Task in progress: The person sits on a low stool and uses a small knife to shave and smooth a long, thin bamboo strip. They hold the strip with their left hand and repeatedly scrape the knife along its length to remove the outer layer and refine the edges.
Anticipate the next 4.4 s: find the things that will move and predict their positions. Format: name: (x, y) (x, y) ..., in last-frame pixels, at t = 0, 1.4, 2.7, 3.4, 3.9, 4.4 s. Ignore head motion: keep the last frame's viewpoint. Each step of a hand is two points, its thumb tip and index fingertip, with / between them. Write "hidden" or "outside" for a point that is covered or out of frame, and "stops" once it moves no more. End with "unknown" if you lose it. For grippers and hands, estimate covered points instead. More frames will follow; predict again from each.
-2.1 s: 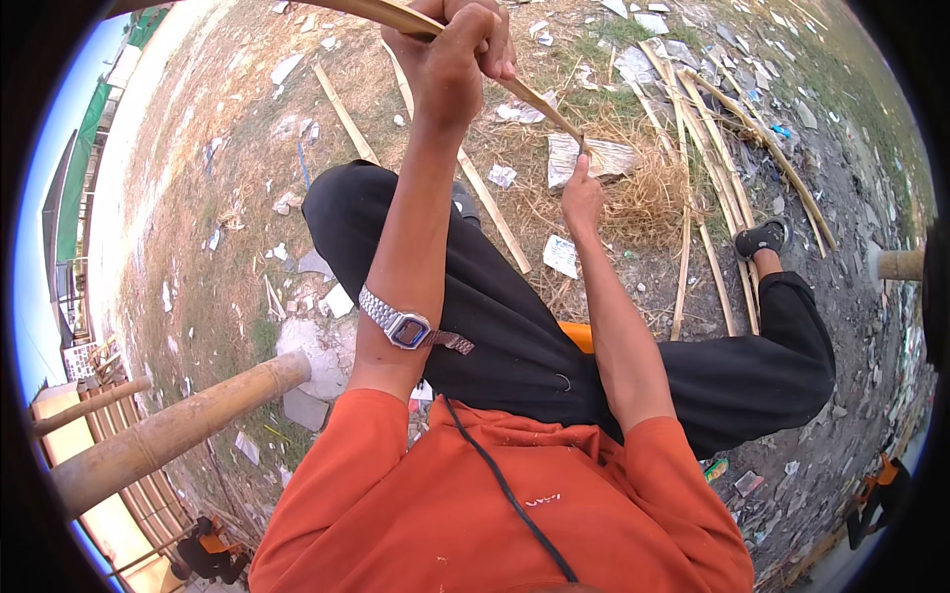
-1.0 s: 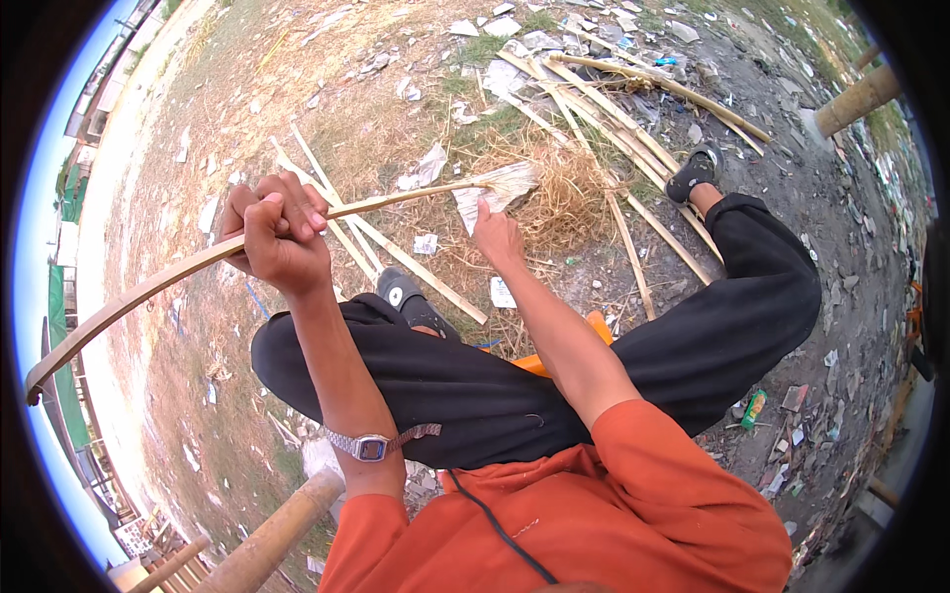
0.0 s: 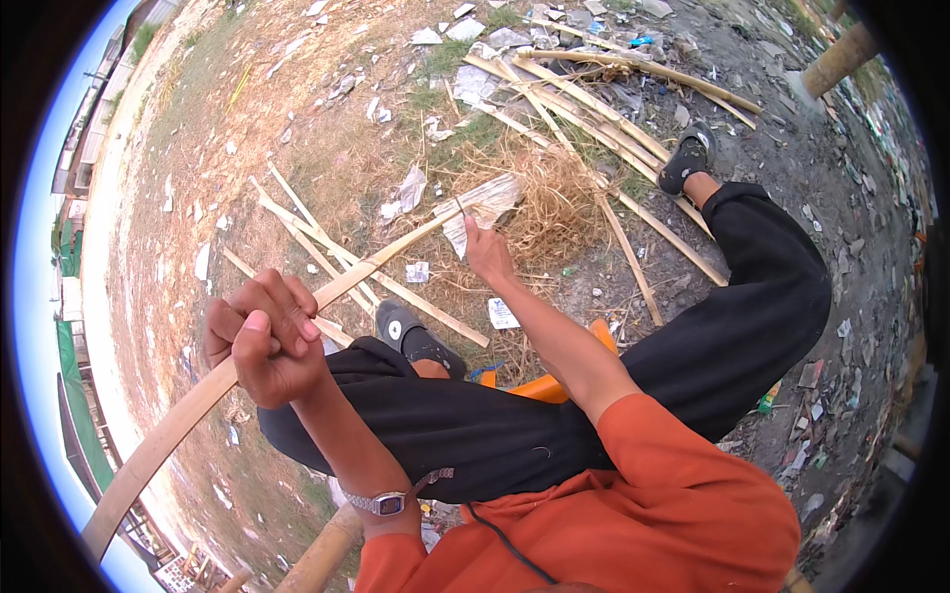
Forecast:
long thin bamboo strip: (327, 294) (327, 327) (342, 316) (323, 323) (338, 319) (334, 320)
small knife: (462, 209) (439, 251) (444, 237) (433, 237) (446, 239) (443, 245)
left hand: (256, 320)/(257, 353) (269, 313)/(279, 351) (272, 308)/(282, 345) (249, 311)/(263, 354) (263, 313)/(276, 356) (254, 305)/(269, 347)
right hand: (472, 219)/(477, 248) (443, 262)/(453, 288) (443, 248)/(449, 268) (447, 248)/(451, 278) (453, 251)/(454, 270) (450, 250)/(456, 271)

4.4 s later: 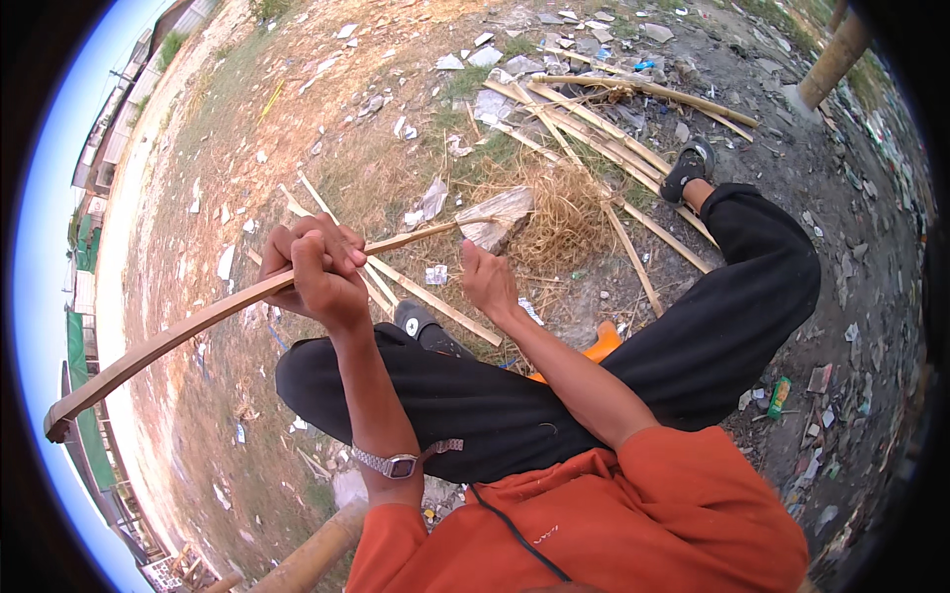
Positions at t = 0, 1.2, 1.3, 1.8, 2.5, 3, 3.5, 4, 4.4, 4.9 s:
long thin bamboo strip: (373, 248) (360, 245) (356, 254) (343, 245) (361, 249) (366, 245) (355, 248) (353, 242) stops
small knife: (462, 237) (486, 227) (502, 251) (437, 232) (533, 280) (455, 233) (445, 232) (470, 228) (456, 233) (436, 226)
left hand: (308, 228)/(313, 265) (292, 225)/(302, 262) (297, 223)/(305, 261) (281, 218)/(290, 252) (296, 223)/(305, 262) (282, 206)/(302, 250) (283, 216)/(294, 250) (276, 204)/(296, 242) (279, 211)/(296, 249) (275, 203)/(292, 242)
right hand: (468, 240)/(472, 264) (484, 243)/(492, 268) (504, 243)/(510, 268) (447, 239)/(456, 260) (513, 238)/(518, 257) (458, 237)/(461, 263) (459, 239)/(471, 261) (480, 235)/(482, 258) (466, 236)/(475, 261) (448, 227)/(454, 258)

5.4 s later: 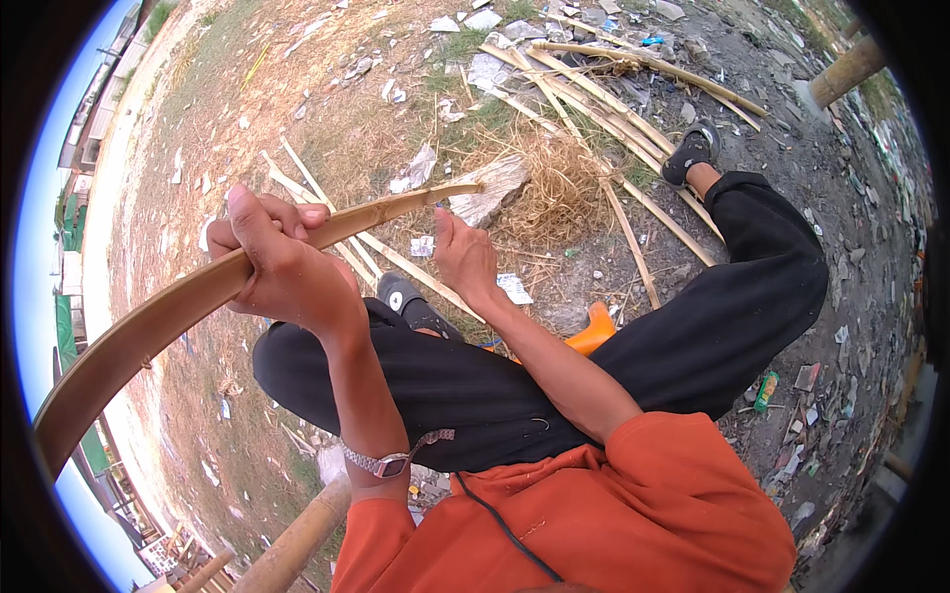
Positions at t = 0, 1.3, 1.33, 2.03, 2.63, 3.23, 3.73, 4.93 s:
small knife: (436, 206) (467, 205) (461, 202) (473, 195) (488, 192) (486, 208) (421, 205) (449, 209)
left hand: (234, 185)/(256, 231) (235, 193)/(262, 241) (234, 190)/(261, 236) (223, 192)/(240, 236) (237, 186)/(252, 237) (226, 195)/(248, 240) (268, 209)/(266, 257) (280, 209)/(281, 258)
right hand: (440, 211)/(447, 233) (472, 211)/(472, 239) (467, 206)/(466, 236) (479, 197)/(486, 227) (492, 200)/(500, 225) (489, 215)/(497, 232) (433, 212)/(445, 257) (453, 217)/(460, 249)

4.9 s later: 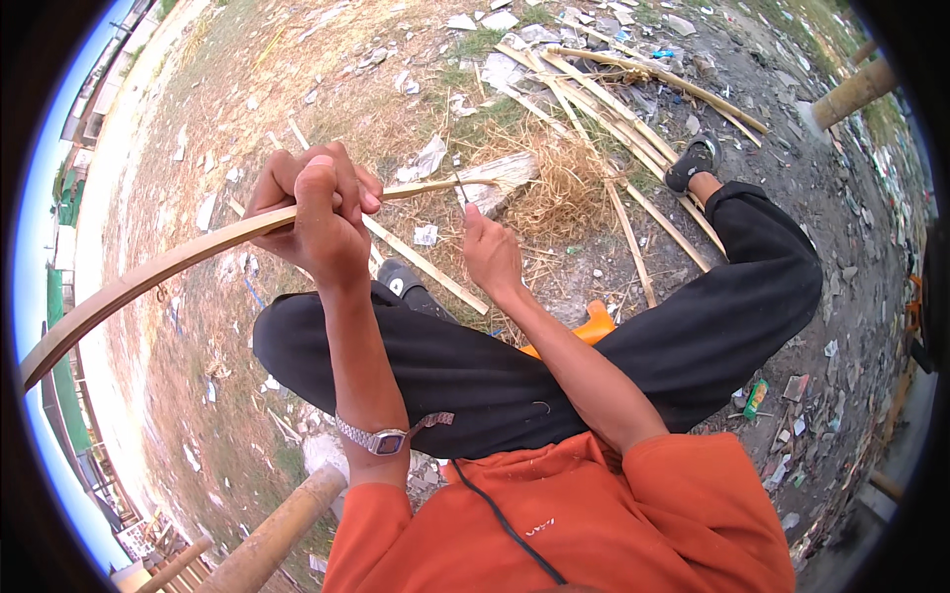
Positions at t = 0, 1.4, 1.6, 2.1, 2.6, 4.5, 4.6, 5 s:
left hand: (317, 163)/(312, 212) (297, 161)/(299, 214) (295, 164)/(305, 213) (311, 158)/(320, 209) (308, 164)/(317, 215) (302, 160)/(311, 205) (304, 165)/(313, 212) (308, 167)/(311, 216)

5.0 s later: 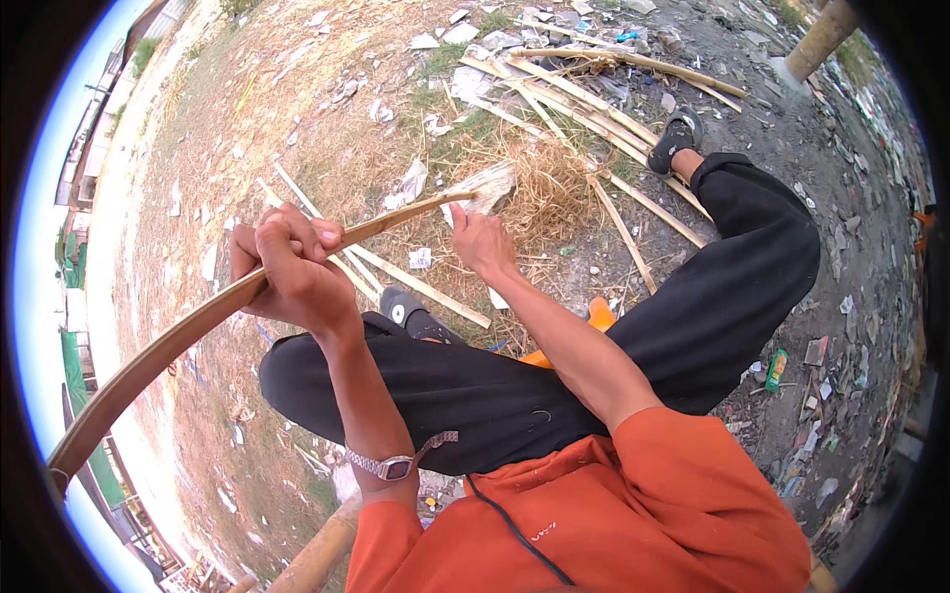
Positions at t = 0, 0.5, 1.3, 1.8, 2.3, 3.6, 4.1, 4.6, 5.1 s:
long thin bamboo strip: (350, 236) (332, 229) (331, 226) (343, 225) (334, 228) stops
small knife: (450, 202) (451, 205) (531, 234) (455, 205) (446, 204) (455, 201) stops
left hand: (273, 214)/(282, 258) (252, 202)/(269, 237) (252, 200)/(267, 237) (255, 189)/(276, 230) (246, 195)/(265, 237) (242, 195)/(260, 240) (242, 197)/(265, 236) stops
right hand: (456, 200)/(470, 234) (457, 206)/(464, 225) (535, 247)/(541, 258) (457, 209)/(462, 229) (453, 214)/(463, 230) (462, 212)/(466, 229) (460, 215)/(466, 229) (459, 207)/(466, 222) (465, 212)/(476, 224)

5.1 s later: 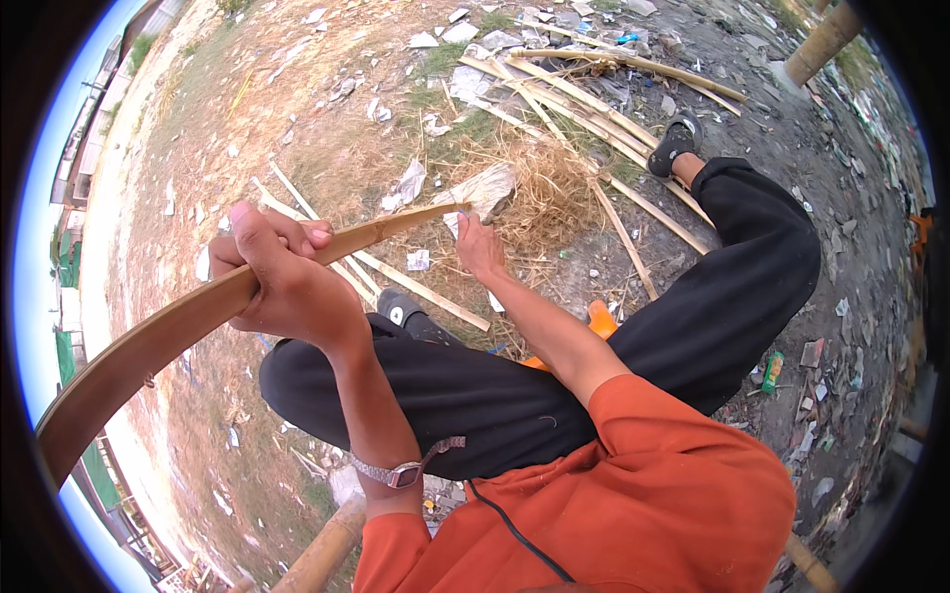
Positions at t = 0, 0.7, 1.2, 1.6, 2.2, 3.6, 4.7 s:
long thin bamboo strip: (338, 245) (352, 243) (371, 242) (354, 240) (353, 242) (341, 240) (336, 232)
small knife: (459, 212) (448, 216) (454, 224) (443, 218) (455, 208) (476, 227) (462, 218)
left hand: (241, 205)/(270, 256) (277, 227)/(274, 275) (298, 222)/(289, 274) (274, 216)/(269, 269) (266, 219)/(275, 277) (255, 217)/(263, 272) (253, 222)/(252, 268)
right hand: (464, 219)/(475, 231) (455, 221)/(461, 244) (464, 232)/(466, 248) (457, 229)/(459, 245) (463, 221)/(468, 239) (480, 234)/(485, 256) (469, 221)/(475, 252)

